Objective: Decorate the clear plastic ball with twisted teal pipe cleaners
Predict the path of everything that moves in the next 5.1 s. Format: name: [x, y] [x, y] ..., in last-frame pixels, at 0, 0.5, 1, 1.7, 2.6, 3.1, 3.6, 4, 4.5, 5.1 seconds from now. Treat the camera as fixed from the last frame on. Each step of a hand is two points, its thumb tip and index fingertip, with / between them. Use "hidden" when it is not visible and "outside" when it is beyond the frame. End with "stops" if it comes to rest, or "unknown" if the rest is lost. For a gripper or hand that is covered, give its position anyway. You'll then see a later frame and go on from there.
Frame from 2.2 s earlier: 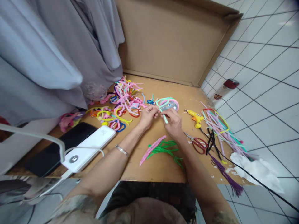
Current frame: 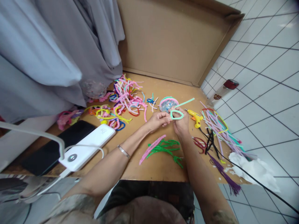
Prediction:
teal pipe cleaner: [176, 113] [174, 116] [173, 114] [166, 107] [169, 110] [166, 110] [170, 113] [170, 108] [172, 112] [174, 115]
left hand: [173, 118]/[169, 122] [167, 120]/[166, 122] [167, 119]/[165, 121] [164, 115]/[162, 118] [164, 117]/[162, 120] [164, 116]/[161, 118] unknown
right hand: [171, 109]/[173, 112] [171, 109]/[171, 112] [175, 105]/[172, 110] [166, 111]/[163, 113] [169, 115]/[168, 118] [168, 116]/[165, 118] [173, 111]/[169, 110] [168, 112]/[167, 114] [171, 111]/[172, 114] [173, 109]/[174, 111]

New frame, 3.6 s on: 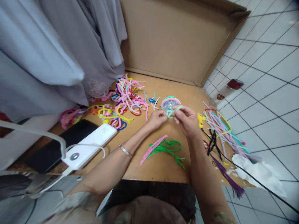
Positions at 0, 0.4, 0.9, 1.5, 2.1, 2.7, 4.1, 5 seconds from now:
teal pipe cleaner: [172, 113] [172, 108] [174, 112] [176, 115] [175, 113] [174, 112] [176, 117] [169, 107]
right hand: [174, 111]/[171, 110] [169, 112]/[169, 113] [172, 110]/[173, 114] [174, 109]/[176, 111] [173, 109]/[174, 111] [172, 109]/[174, 112] [179, 108]/[171, 107] [165, 112]/[167, 114]

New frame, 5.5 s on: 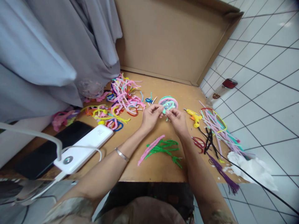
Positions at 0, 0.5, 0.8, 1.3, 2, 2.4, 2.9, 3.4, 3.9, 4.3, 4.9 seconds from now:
teal pipe cleaner: [167, 108] [166, 108] [167, 107] [167, 109] [167, 108] [166, 107] [160, 107] [166, 112] [167, 113] [170, 115] [170, 114]
left hand: [164, 107]/[163, 110] [164, 107]/[160, 112] [161, 105]/[162, 113] [164, 107]/[161, 112] [165, 107]/[163, 114] [165, 108]/[160, 115] [163, 106]/[157, 112] [169, 114]/[159, 119] [168, 117]/[161, 121] [170, 118]/[163, 122] [173, 119]/[165, 122]
right hand: [165, 110]/[167, 117] [161, 112]/[166, 118] [163, 111]/[167, 117] [164, 111]/[165, 118] [165, 110]/[166, 117] [166, 110]/[166, 116] [162, 115]/[158, 115] [169, 111]/[168, 112] [169, 111]/[170, 113] stops

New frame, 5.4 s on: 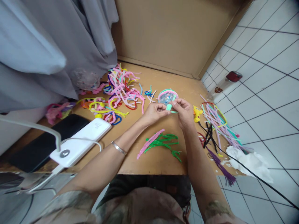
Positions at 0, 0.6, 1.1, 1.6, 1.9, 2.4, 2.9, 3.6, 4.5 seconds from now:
left hand: [173, 113]/[166, 114] [172, 113]/[165, 114] [173, 111]/[167, 110] [173, 109]/[167, 109] [172, 109]/[168, 109] [172, 109]/[167, 110] [172, 110]/[167, 111] [171, 110]/[167, 112] [167, 102]/[164, 103]
right hand: [172, 101]/[173, 104] [171, 102]/[172, 105] [170, 102]/[172, 105] [170, 102]/[171, 105] [170, 102]/[171, 105] [169, 103]/[171, 106] [177, 100]/[176, 97] [172, 105]/[169, 104] [168, 106]/[167, 104]

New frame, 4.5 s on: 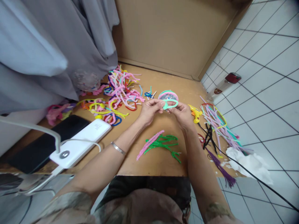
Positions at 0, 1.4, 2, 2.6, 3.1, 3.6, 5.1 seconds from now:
left hand: [166, 103]/[163, 104] [166, 102]/[162, 101] [165, 102]/[161, 102] [165, 102]/[163, 106] [167, 102]/[161, 107] [165, 102]/[162, 109] [166, 102]/[161, 111]
right hand: [167, 107]/[167, 105] [164, 108]/[164, 106] [161, 108]/[164, 110] stops

